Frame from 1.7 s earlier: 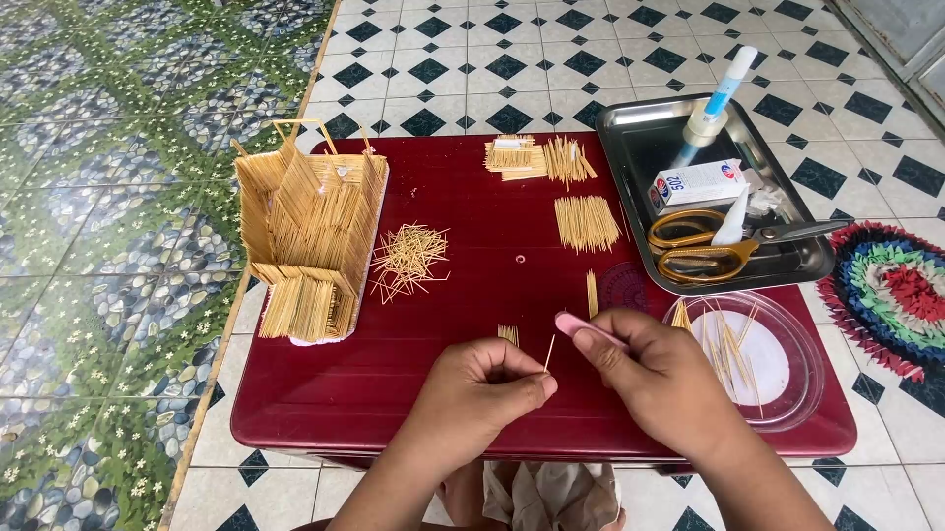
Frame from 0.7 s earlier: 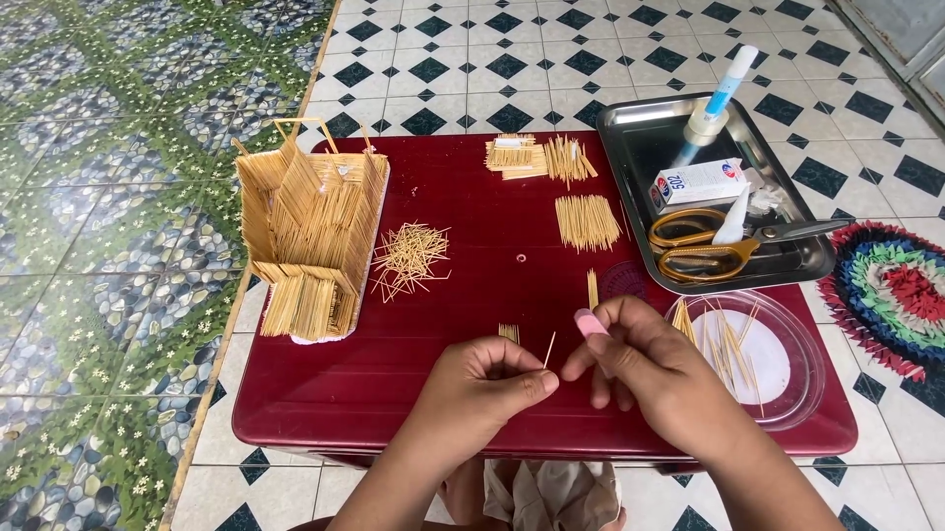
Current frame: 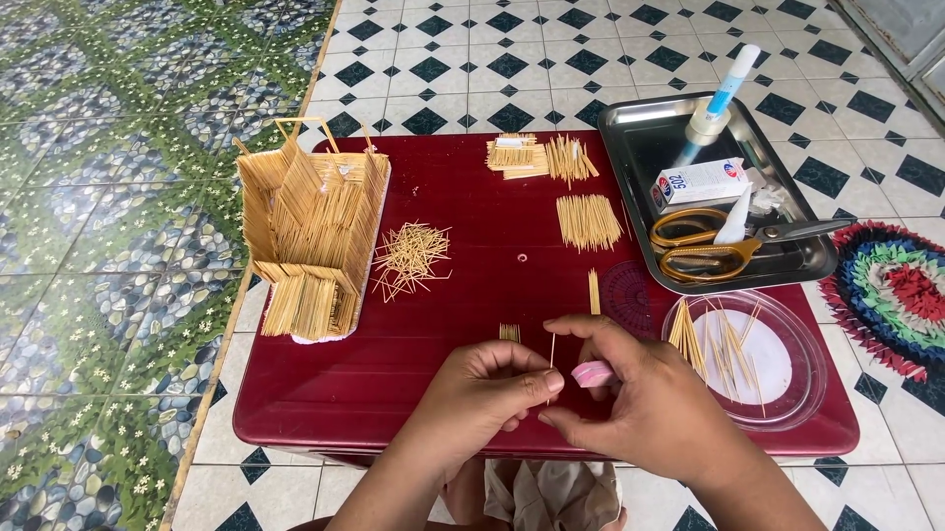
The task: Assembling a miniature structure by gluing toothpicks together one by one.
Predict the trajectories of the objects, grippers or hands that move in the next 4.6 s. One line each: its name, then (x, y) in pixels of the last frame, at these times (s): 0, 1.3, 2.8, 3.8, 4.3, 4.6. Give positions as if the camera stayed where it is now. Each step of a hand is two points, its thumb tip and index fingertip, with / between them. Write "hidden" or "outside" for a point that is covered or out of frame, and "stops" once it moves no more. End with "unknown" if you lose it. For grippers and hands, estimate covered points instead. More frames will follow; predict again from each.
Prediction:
pink nail file: (594, 373) (586, 380) (583, 382) (581, 383) (618, 353) (627, 345)
wooden toothpick: (551, 369) (550, 374) (546, 376) (545, 377) (488, 354) (498, 355)
left hand: (560, 377)/(553, 381) (557, 383)/(561, 388) (558, 375)/(553, 380) (552, 377)/(552, 384) (490, 354)/(493, 354) (493, 354)/(500, 348)
right hand: (550, 421)/(553, 327) (552, 422)/(547, 335) (553, 419)/(546, 337) (554, 422)/(546, 337) (579, 376)/(583, 304) (603, 358)/(594, 304)

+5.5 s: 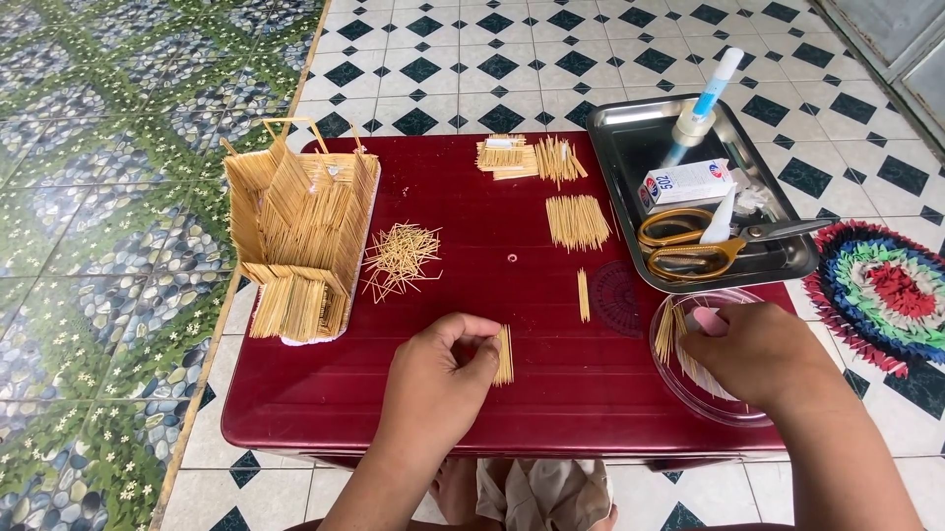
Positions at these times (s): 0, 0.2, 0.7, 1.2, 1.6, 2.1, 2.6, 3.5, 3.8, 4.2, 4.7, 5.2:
pink nail file: (710, 320) (709, 306) (578, 367) (571, 346) (584, 326) (585, 339) (571, 359) (552, 362) (574, 344) (582, 342) (574, 368) (573, 340)
wooden toothpick: hidden hidden (535, 358) (532, 352) (536, 361) (536, 365) (541, 368) (517, 345) (529, 355) (541, 369) (545, 377) (542, 377)
left hand: (489, 351)/(503, 335) (496, 342)/(510, 333) (536, 354)/(539, 356) (538, 363)/(538, 359) (541, 372)/(545, 372) (539, 370)/(551, 374) (544, 375)/(550, 381) (532, 356)/(525, 360) (537, 369)/(540, 370) (546, 380)/(550, 384) (551, 382)/(558, 391) (550, 386)/(551, 389)
right hand: (693, 333)/(711, 355) (672, 313)/(687, 331) (541, 385)/(544, 382) (575, 362)/(555, 359) (578, 339)/(582, 368) (579, 348)/(572, 366) (559, 368)/(545, 377) (548, 378)/(538, 384) (570, 354)/(558, 370) (573, 353)/(553, 360) (563, 374)/(547, 392) (558, 349)/(552, 369)

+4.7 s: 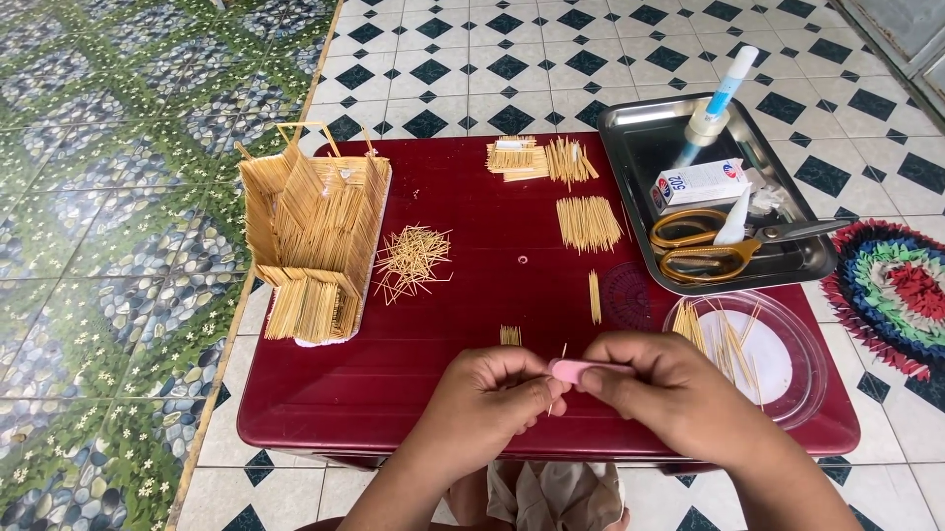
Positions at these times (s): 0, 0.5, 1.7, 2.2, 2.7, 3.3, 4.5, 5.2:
pink nail file: (586, 370) (585, 342) (603, 329) (582, 362) (598, 328) (599, 366) (593, 368) (591, 369)
left hand: (563, 384)/(570, 393) (562, 389)/(562, 391) (561, 380)/(566, 391) (557, 377)/(564, 386) (559, 383)/(551, 387) (560, 379)/(562, 374) (563, 378)/(552, 392) (563, 378)/(559, 388)
right hand: (575, 377)/(559, 394) (570, 351)/(564, 371) (598, 335)/(593, 363) (568, 372)/(574, 395) (591, 339)/(579, 341) (550, 419)/(550, 329) stops

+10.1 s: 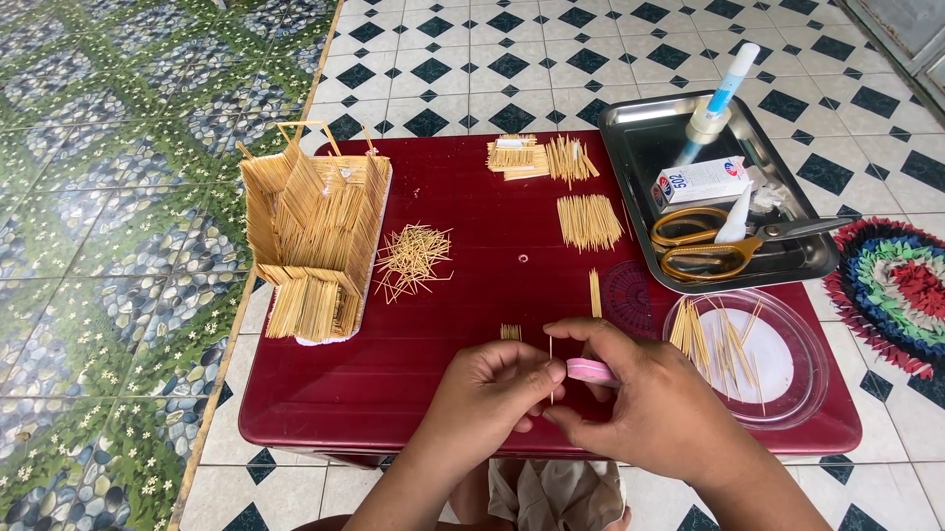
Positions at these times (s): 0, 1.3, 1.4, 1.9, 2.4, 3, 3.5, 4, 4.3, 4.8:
pink nail file: (591, 370) (591, 371) (592, 371) (592, 370) (609, 356) (766, 294) (726, 318) (711, 321) (718, 313) (713, 321)
wooden toothpick: (551, 370) (552, 370) (551, 371) (552, 370) (491, 353) (505, 356) hidden hidden hidden hidden
left hand: (563, 367)/(561, 376) (560, 370)/(560, 384) (555, 368)/(570, 378) (558, 369)/(569, 375) (496, 358)/(495, 358) (503, 358)/(508, 342) (512, 357)/(525, 342) (518, 355)/(528, 342) (519, 353)/(532, 340) (508, 344)/(521, 336)
right hand: (557, 421)/(549, 332) (557, 417)/(548, 332) (563, 419)/(553, 332) (563, 418)/(551, 332) (570, 388)/(570, 313) (747, 308)/(760, 319) (689, 344)/(711, 338) (688, 325)/(720, 354) (699, 326)/(716, 342) (684, 322)/(719, 357)

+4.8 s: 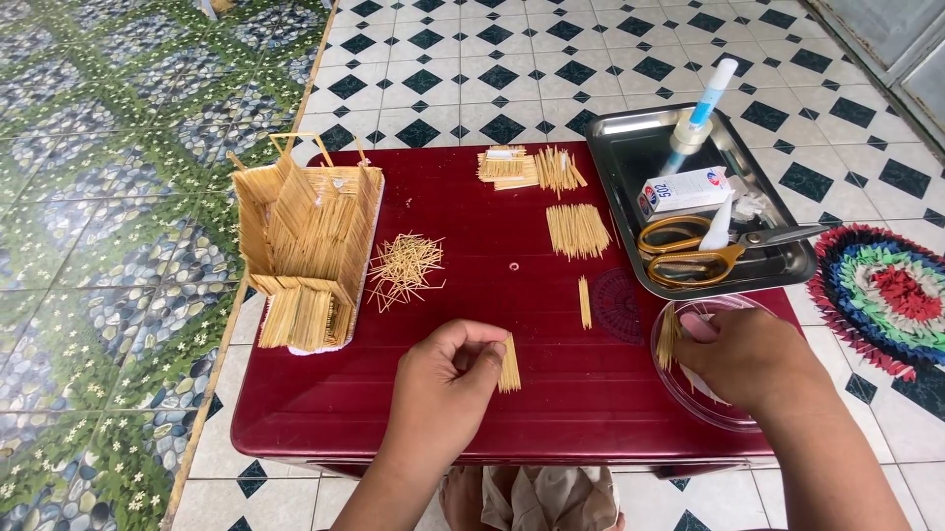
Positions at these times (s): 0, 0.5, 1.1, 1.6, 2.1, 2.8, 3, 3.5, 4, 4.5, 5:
pink nail file: (697, 326) (707, 322) (585, 365) (584, 375) (582, 381) (576, 382) (576, 382) (581, 383) (587, 378) (584, 371) (581, 348)
wooden toothpick: hidden hidden (544, 358) (537, 371) (544, 378) (540, 378) (539, 378) (532, 378) (526, 367) (533, 364) (536, 367)
left hand: (498, 350)/(511, 343) (504, 353)/(517, 344) (544, 365)/(551, 360) (543, 369)/(545, 373) (551, 376)/(552, 389) (548, 377)/(547, 388) (547, 376)/(546, 388) (542, 373)/(542, 382) (535, 364)/(535, 373) (538, 361)/(540, 368) (541, 364)/(545, 374)
right hand: (669, 327)/(704, 361) (696, 337)/(708, 331) (548, 378)/(555, 395) (540, 433)/(538, 322) (544, 424)/(540, 342) (542, 424)/(541, 343) (537, 428)/(537, 340) (550, 415)/(536, 336) (554, 390)/(546, 340) (537, 414)/(546, 322) (578, 358)/(568, 361)

